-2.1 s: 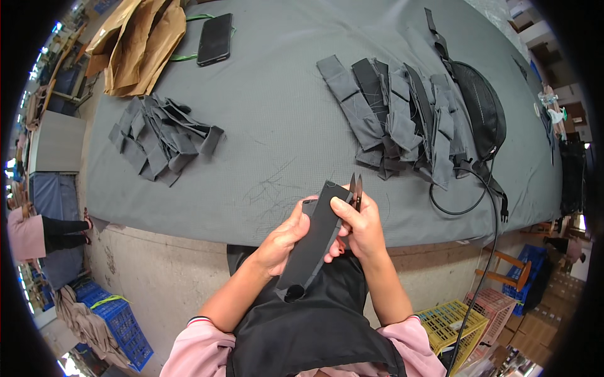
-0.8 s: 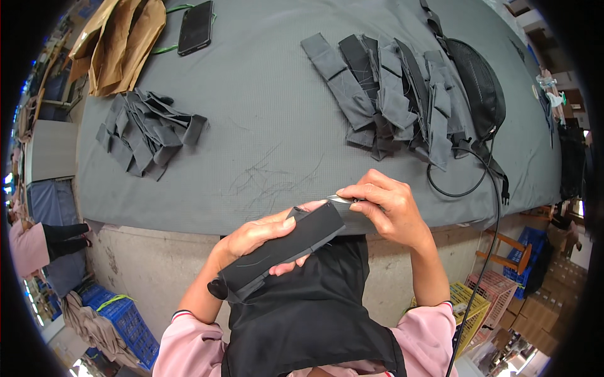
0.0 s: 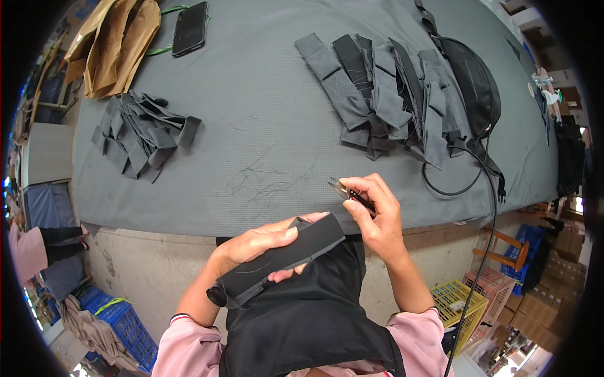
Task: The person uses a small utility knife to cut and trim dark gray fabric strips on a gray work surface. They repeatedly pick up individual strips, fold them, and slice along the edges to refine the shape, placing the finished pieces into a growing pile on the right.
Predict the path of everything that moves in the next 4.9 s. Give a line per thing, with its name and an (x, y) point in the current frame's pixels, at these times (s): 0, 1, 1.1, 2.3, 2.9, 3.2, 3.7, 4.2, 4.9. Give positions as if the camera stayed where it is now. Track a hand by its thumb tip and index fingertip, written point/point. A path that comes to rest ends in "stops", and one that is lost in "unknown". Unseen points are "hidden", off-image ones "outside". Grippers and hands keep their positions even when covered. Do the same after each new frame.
gray fabric strip with loop: (280, 261) (306, 216) (306, 216) (282, 210) (285, 210) (289, 213) (285, 231) (291, 216) (290, 227)
small black thread snips: (351, 195) (346, 203) (346, 203) (304, 205) (302, 208) (299, 209) (318, 205) (319, 213) (317, 238)
left hand: (298, 227)/(322, 220) (310, 232)/(311, 192) (309, 232)/(311, 192) (291, 210)/(293, 197) (296, 214)/(287, 187) (299, 216)/(286, 190) (288, 212)/(299, 204) (301, 214)/(290, 181) (293, 228)/(293, 211)
right hand: (346, 203)/(345, 185) (344, 209)/(352, 196) (345, 209)/(352, 196) (310, 213)/(310, 199) (305, 213)/(305, 198) (306, 215)/(303, 203) (311, 212)/(315, 195) (308, 210)/(311, 196) (312, 240)/(301, 229)

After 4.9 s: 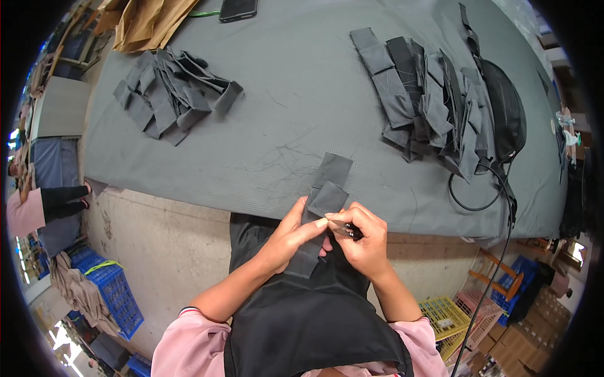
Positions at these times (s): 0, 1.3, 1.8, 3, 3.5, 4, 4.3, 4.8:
gray fabric strip with loop: (318, 213) (311, 195) (314, 201) (312, 216) (313, 195) (316, 203) (321, 203) (325, 209)
small black thread snips: (345, 229) (336, 215) (341, 222) (323, 222) (364, 204) (351, 194) (341, 187) (337, 194)
left hand: (325, 215)/(321, 198) (319, 205)/(319, 183) (318, 208)/(320, 188) (319, 226)/(316, 198) (314, 210)/(317, 187) (319, 215)/(323, 195) (324, 218)/(323, 189) (328, 222)/(328, 188)
right hand: (339, 230)/(331, 216) (339, 226)/(345, 205) (341, 230)/(346, 209) (331, 230)/(330, 214) (357, 207)/(364, 191) (351, 200)/(357, 187) (347, 197)/(349, 180) (345, 208)/(342, 187)

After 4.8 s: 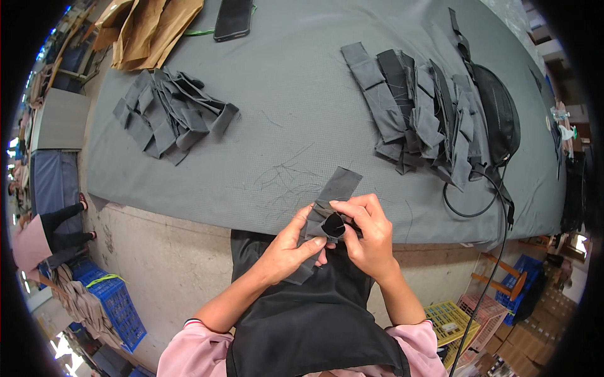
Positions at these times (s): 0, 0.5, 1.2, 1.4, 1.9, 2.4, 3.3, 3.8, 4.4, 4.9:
gray fabric strip with loop: (322, 224) (324, 225) (324, 227) (320, 216) (286, 170) (294, 172) (282, 162) (270, 162) (264, 160) (270, 163)
small black thread snips: (332, 210) (331, 209) (333, 211) (351, 204) (330, 245) (319, 241) (314, 240) (312, 235) (312, 232) (326, 238)
left hand: (324, 237)/(324, 204) (328, 240)/(326, 205) (328, 240)/(328, 206) (322, 226)/(321, 198) (281, 155)/(289, 147) (288, 157)/(297, 151) (275, 146)/(277, 136) (259, 145)/(263, 139) (249, 147)/(256, 140) (253, 145)/(262, 141)
right hand: (341, 223)/(337, 203) (350, 222)/(340, 204) (351, 224)/(343, 205) (345, 209)/(347, 194) (328, 251)/(328, 236) (324, 249)/(322, 233) (317, 245)/(315, 230) (315, 240)/(317, 225) (315, 237)/(317, 224) (323, 241)/(325, 227)

